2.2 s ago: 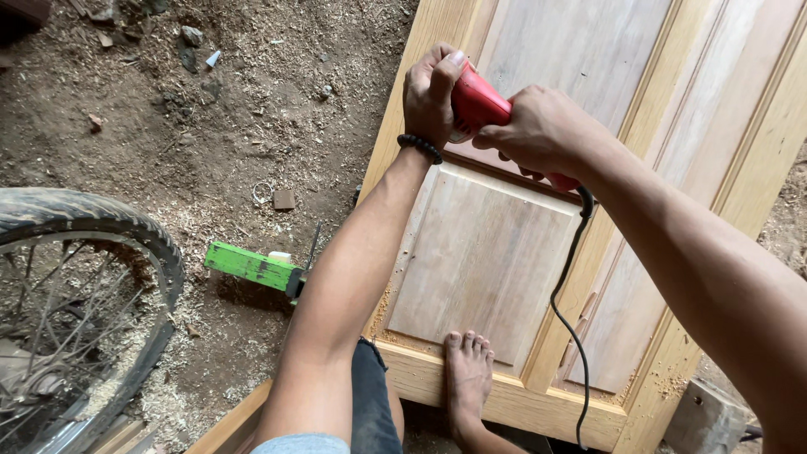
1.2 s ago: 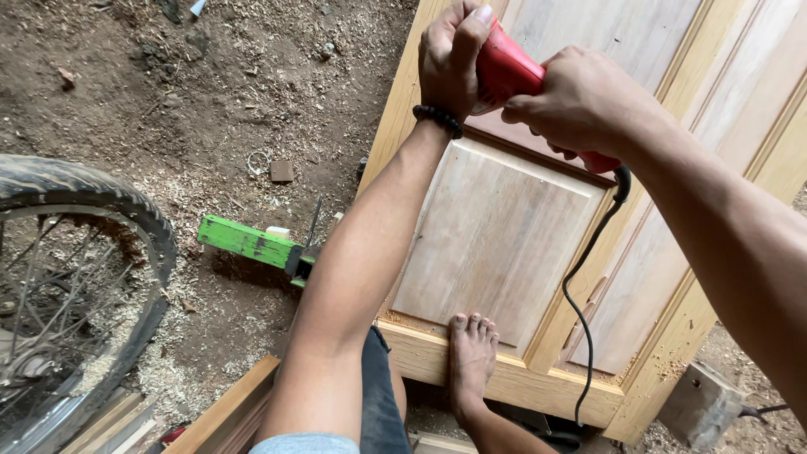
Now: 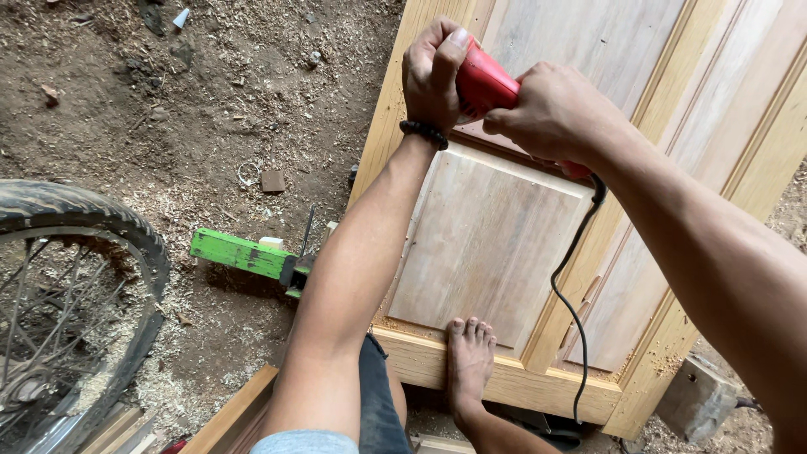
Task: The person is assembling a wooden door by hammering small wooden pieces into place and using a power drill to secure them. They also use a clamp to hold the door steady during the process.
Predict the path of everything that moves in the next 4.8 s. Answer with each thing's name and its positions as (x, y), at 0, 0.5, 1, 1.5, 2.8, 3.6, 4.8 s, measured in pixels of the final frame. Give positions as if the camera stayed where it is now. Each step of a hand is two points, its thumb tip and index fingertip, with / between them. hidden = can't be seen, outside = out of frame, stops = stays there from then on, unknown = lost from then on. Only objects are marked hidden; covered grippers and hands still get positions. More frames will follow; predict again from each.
red power drill: (487, 83) (487, 83) (481, 85) (471, 85) outside outside outside
left hand: (463, 44)/(466, 62) (463, 42)/(471, 58) (456, 47)/(464, 65) (450, 42)/(457, 62) outside (524, 424)/(515, 418) (579, 321)/(583, 312)
right hand: (495, 133)/(533, 146) (490, 130)/(529, 148) (483, 131)/(527, 144) (474, 133)/(494, 145) outside (521, 446)/(534, 434) (607, 404)/(616, 400)

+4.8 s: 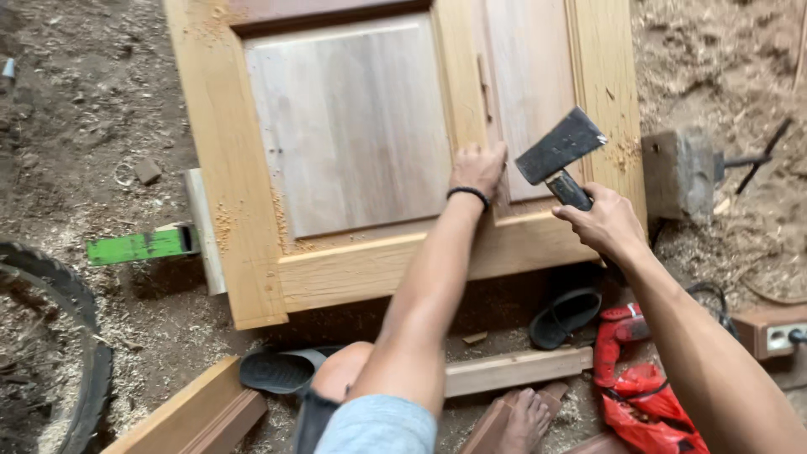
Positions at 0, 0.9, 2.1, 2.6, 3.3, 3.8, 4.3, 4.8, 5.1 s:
hatchet with dark handle: (565, 170) (312, 29) outside outside (235, 18) (255, 37) (262, 26) (247, 9) outside
left hand: (504, 164)/(503, 153) (224, 27)/(221, 22) (223, 18)/(226, 22) (184, 52)/(184, 45) (184, 60)/(218, 86) (177, 51)/(212, 80) (186, 56)/(214, 83) stops
right hand: (561, 220)/(574, 214) (319, 80)/(333, 67) (231, 25)/outside outside (258, 58)/(260, 41) (278, 70)/(288, 53) (281, 57)/(302, 52) (270, 44)/(292, 40) (244, 7)/(258, 15)

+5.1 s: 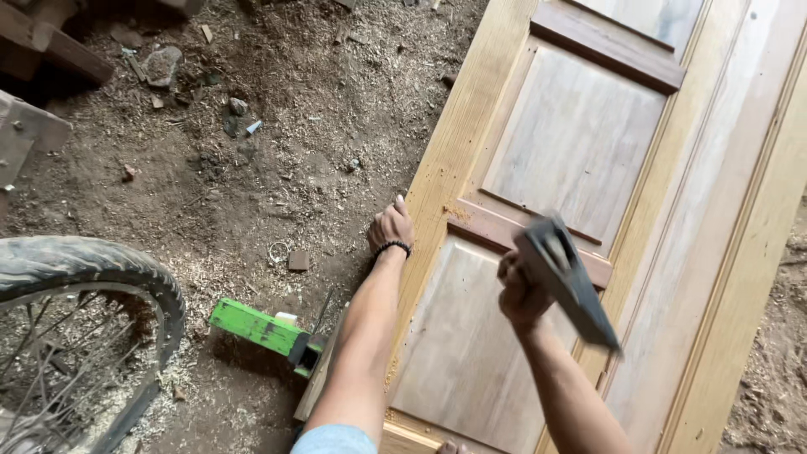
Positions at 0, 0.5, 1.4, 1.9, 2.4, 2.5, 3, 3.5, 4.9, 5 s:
hatchet with dark handle: (557, 275) (513, 217) (565, 345) (584, 423) outside outside outside outside outside outside
left hand: (400, 206)/(403, 223) (400, 202)/(403, 220) (482, 249)/(457, 206) (524, 364)/(532, 314) (540, 427)/(556, 376) (555, 450)/(570, 401) outside outside outside outside
right hand: (496, 249)/(499, 255) (493, 240)/(494, 259) (551, 370)/(546, 386) (563, 446)/outside outside outside outside outside outside outside

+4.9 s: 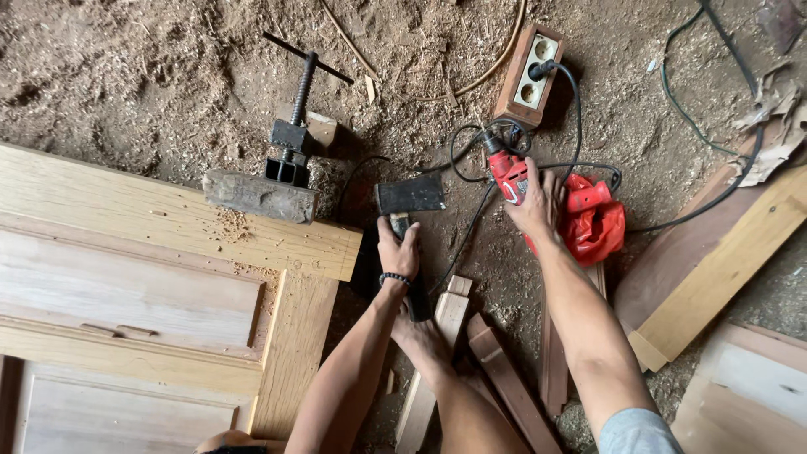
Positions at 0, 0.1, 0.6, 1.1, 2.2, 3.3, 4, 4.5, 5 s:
red power drill: (514, 179) (511, 180) (518, 160) (504, 173) stops
hatchet with dark handle: (403, 214) (400, 212) (393, 205) (378, 169) (385, 159) (414, 140) (437, 40) (421, 31) (421, 31)
bar clamp's T-handle screw: (305, 83) (305, 83) (305, 83) (305, 83) (305, 83) (305, 83) (305, 83) (305, 99) (295, 76)
left hand: (418, 223)/(397, 221) (414, 221)/(395, 221) (408, 211)/(387, 212) (395, 180)/(372, 179) (401, 166)/(382, 169) (429, 144)/(410, 140) (307, 162)/(283, 148) (310, 165)/(278, 134) (306, 157)/(276, 131)
right hand: (511, 211)/(531, 162) (507, 211)/(526, 164) (485, 193)/(492, 158) (420, 315)/(425, 302) (396, 226)/(402, 223) (432, 215)/(420, 190) (389, 79)/(399, 45) (261, 49)/(298, 69) (278, 38)/(282, 64)

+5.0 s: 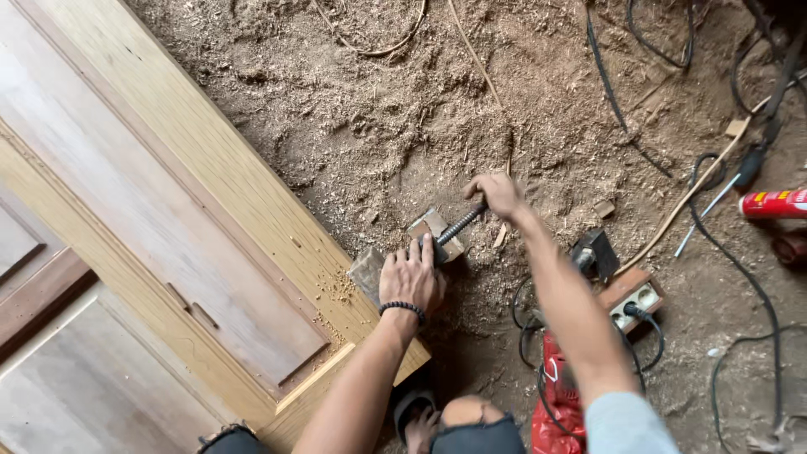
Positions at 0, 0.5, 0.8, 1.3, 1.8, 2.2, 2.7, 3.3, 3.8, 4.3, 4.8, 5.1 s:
bar clamp's T-handle screw: (468, 219) (467, 222) (465, 223) (461, 227) (471, 217) (469, 220) (469, 219) (466, 224) (458, 248) stops
grey wooden block: (369, 274) (369, 274) (369, 274) (369, 274) (369, 274) (369, 274) (369, 274) (369, 274) (369, 274) (408, 302) (392, 313) (406, 329)
left hand: (435, 283)/(424, 245) (440, 279)/(429, 238) (444, 281)/(430, 241) (439, 281)/(430, 243) (439, 279)/(427, 244) (439, 280)/(424, 248) (433, 279)/(424, 245) (435, 276)/(422, 249) (436, 261)/(423, 242) (416, 286)/(376, 248) (409, 311)/(377, 268) (413, 306)/(383, 277)
right hand: (476, 188)/(464, 203) (474, 225)/(489, 221) (476, 216)/(490, 209) (477, 204)/(472, 199) (504, 230)/(507, 204) (480, 216)/(467, 204) (474, 210)/(462, 171) (480, 180)/(476, 207) (481, 281)/(478, 260) (386, 357)/(430, 324) (382, 381)/(409, 341) (400, 418)/(397, 370)

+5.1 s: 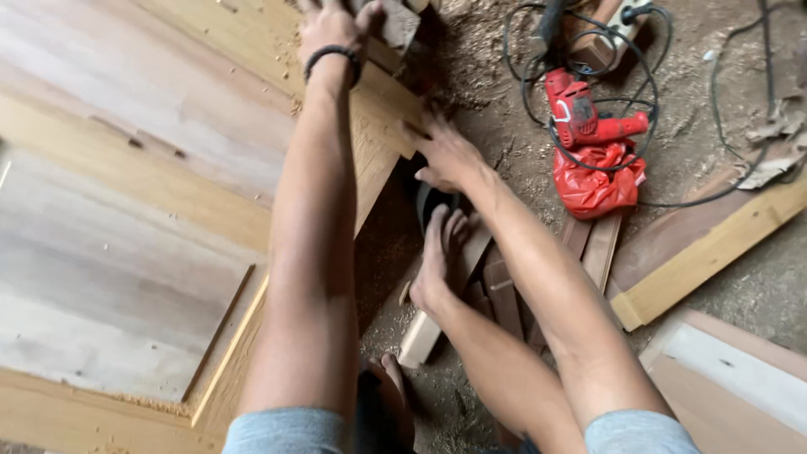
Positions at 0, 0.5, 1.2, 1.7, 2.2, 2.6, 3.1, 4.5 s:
grey wooden block: (388, 25) (354, 30) (366, 39) (488, 117) (468, 239) stops
wooden panel door: (139, 164) (139, 164) (139, 164) (139, 164) (80, 202) (69, 203) (47, 207) (14, 198)
left hand: outside (384, 25)/outside (390, 39)/outside (470, 93)/(441, 28) (289, 284)/(227, 292) (282, 292)/(235, 302) (307, 306)/(283, 316) (187, 399)/outside
right hand: (419, 183)/(398, 130) (412, 183)/(391, 121) (380, 91)/(404, 20) (473, 106)/(495, 72) (344, 87)/(370, 63) (346, 72)/(375, 61) (390, 106)/(413, 99) (330, 63)/(379, 83)

